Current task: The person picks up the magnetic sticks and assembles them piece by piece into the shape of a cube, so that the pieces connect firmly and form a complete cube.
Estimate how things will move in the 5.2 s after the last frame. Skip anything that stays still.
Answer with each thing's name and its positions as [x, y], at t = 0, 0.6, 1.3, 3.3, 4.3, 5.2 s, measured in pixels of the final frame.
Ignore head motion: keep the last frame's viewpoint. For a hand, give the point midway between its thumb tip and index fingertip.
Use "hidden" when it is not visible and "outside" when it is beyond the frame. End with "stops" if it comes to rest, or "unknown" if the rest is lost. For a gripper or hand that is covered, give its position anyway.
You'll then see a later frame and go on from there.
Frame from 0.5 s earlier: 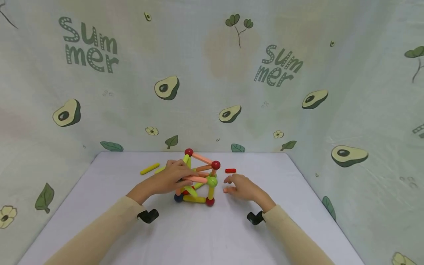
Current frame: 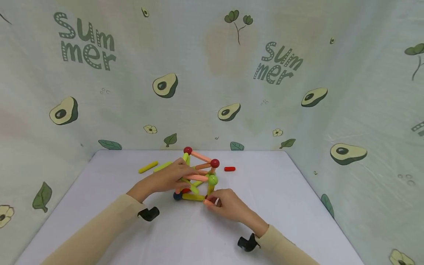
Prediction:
magnetic stick-and-ball cube frame: [197, 177] [199, 175] [200, 175] [206, 181] stops
long salmon-pink magnetic stick: [209, 204] [210, 192] [220, 199] hidden [220, 179] [220, 179]
left hand: [197, 182] [204, 176] [203, 176] [196, 183] [195, 173] [195, 173]
right hand: [207, 208] [207, 195] [217, 202] unknown

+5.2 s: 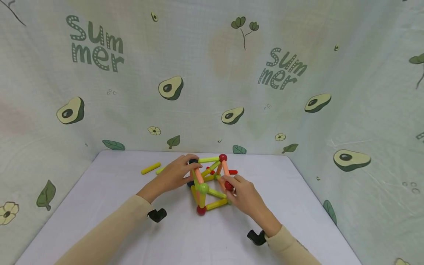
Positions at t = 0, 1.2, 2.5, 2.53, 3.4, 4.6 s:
short red magnetic stick: [213, 173] [219, 168] [221, 168] stops
long salmon-pink magnetic stick: hidden [166, 180] [166, 180] [166, 180] [174, 181] [221, 175]
long salmon-pink magnetic stick: [223, 182] hidden [228, 188] stops
left hand: [198, 175] [201, 186] [206, 183] [206, 183] [171, 183] [221, 179]
right hand: [225, 188] [226, 185] [229, 183] stops

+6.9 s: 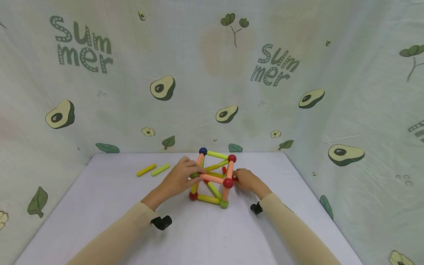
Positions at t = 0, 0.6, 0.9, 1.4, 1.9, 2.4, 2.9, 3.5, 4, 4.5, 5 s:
long lime-green magnetic stick: [160, 170] [160, 170] [160, 170] [165, 171] [204, 188] [211, 182] [208, 183] stops
short red magnetic stick: [225, 170] [222, 169] [222, 169] [221, 167] [219, 164] [219, 163] [219, 164] [219, 163] stops
long salmon-pink magnetic stick: [212, 178] [213, 178] [212, 178] [212, 176] [211, 172] [211, 171] [210, 171] [211, 171] [210, 170] [211, 172] [211, 173]
long salmon-pink magnetic stick: [226, 194] [227, 193] [227, 193] [226, 190] [225, 186] stops
left hand: [205, 180] [195, 174] [168, 164] [162, 175] [199, 193] [207, 187] [204, 188] [200, 170] [200, 174] stops
right hand: [233, 182] [236, 173] [227, 185] [227, 183] [225, 179] [225, 178] [225, 178] [225, 177] [224, 174] [229, 176] [229, 173]

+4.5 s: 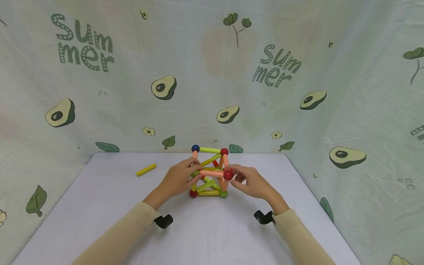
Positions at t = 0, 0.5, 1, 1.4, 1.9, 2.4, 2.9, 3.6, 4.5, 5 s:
short red magnetic stick: hidden hidden hidden [238, 188] [222, 184] [225, 184] [225, 179] [225, 175] [227, 180] [223, 179]
right hand: [230, 176] [229, 174] [229, 177] [234, 192] [222, 187] [225, 188] [225, 181] [224, 177] [227, 183] [226, 181]

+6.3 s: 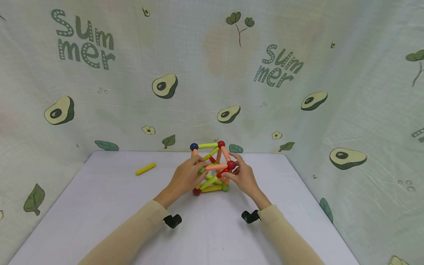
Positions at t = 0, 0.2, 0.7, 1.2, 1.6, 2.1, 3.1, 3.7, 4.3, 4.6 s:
magnetic stick-and-ball cube frame: [211, 168] [211, 167] [211, 168] [209, 171] [210, 171] [211, 171] [212, 177] [211, 181] [208, 181] [204, 182]
long yellow magnetic stick: [146, 169] [146, 169] [146, 169] [146, 169] [146, 169] [146, 169] [146, 169] [154, 163] [161, 159] [195, 161]
short red magnetic stick: [223, 173] [222, 173] [221, 173] [219, 176] [220, 177] [221, 177] [233, 178] hidden hidden hidden
short red magnetic stick: [212, 160] [212, 159] [213, 160] [214, 161] [215, 162] [215, 162] [199, 165] [191, 170] [185, 174] [180, 177]
long salmon-pink magnetic stick: [216, 167] [215, 167] [215, 168] [213, 170] [214, 171] [215, 171] [229, 175] [231, 174] [228, 173] [224, 173]
left hand: [209, 172] [209, 171] [208, 172] [204, 174] [206, 175] [206, 175] [222, 189] [155, 160] [159, 164] [193, 166]
right hand: [226, 166] [224, 169] [229, 168] [214, 174] [215, 176] [220, 173] [237, 170] [236, 165] [232, 162] [227, 161]

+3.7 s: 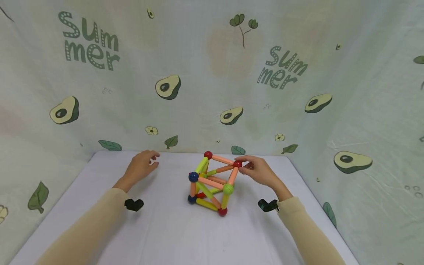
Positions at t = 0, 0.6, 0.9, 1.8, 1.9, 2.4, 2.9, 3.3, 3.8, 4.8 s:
magnetic stick-and-ball cube frame: [213, 183] [210, 182] [206, 184] stops
long yellow magnetic stick: [157, 164] [164, 160] [197, 162] [203, 172] [203, 172] [200, 174] stops
short red magnetic stick: [193, 171] [187, 175] [182, 178] [180, 179] [180, 179] [179, 180] [178, 177] [175, 157] [213, 152] [219, 159]
long salmon-pink magnetic stick: [233, 176] [230, 174] [226, 174] [224, 174] stops
left hand: [157, 160] [162, 164] [195, 167] [202, 178] [201, 176] [181, 176] [179, 181] [175, 161] [212, 158] [218, 163]
right hand: [238, 166] [234, 163] [229, 163] [225, 163] stops

